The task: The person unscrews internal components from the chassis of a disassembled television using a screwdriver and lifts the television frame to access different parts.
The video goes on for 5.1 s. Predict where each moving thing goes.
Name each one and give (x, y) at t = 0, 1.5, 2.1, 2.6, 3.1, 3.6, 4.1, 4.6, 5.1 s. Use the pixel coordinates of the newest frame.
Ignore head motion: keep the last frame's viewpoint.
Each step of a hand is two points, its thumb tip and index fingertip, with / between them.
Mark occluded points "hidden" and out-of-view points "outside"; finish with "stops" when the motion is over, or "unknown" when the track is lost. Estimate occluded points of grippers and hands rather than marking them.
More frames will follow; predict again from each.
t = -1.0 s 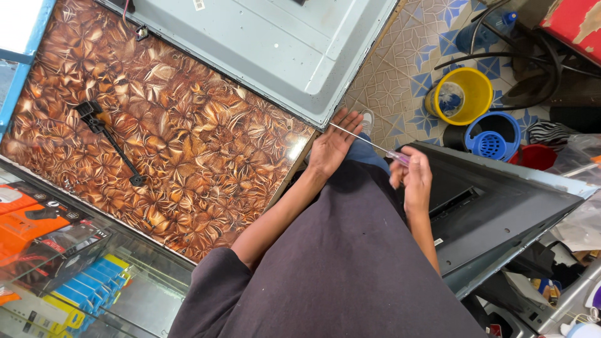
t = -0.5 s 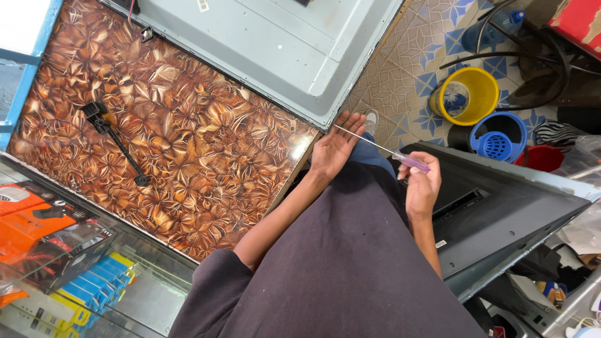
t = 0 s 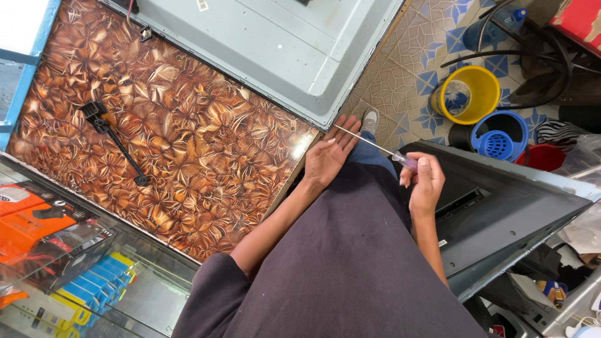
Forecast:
long screwdriver with purple handle: (377, 146) (382, 143) (408, 132) (427, 79) (423, 71) (422, 75) (419, 78) (421, 82) (414, 84)
left hand: (336, 146)/(345, 121) (332, 141)/(343, 123) (352, 133)/(355, 123) (383, 91)/(395, 77) (381, 69)/(387, 57) (380, 67)/(382, 59) (380, 68)/(383, 59) (379, 79)/(382, 59) (382, 80)/(383, 59)
right hand: (426, 164)/(412, 158) (430, 159)/(421, 154) (455, 157)/(446, 150) (475, 107)/(466, 102) (477, 84)/(466, 83) (474, 91)/(463, 90) (465, 99)/(453, 94) (462, 102)/(460, 98) (464, 98)/(452, 95)

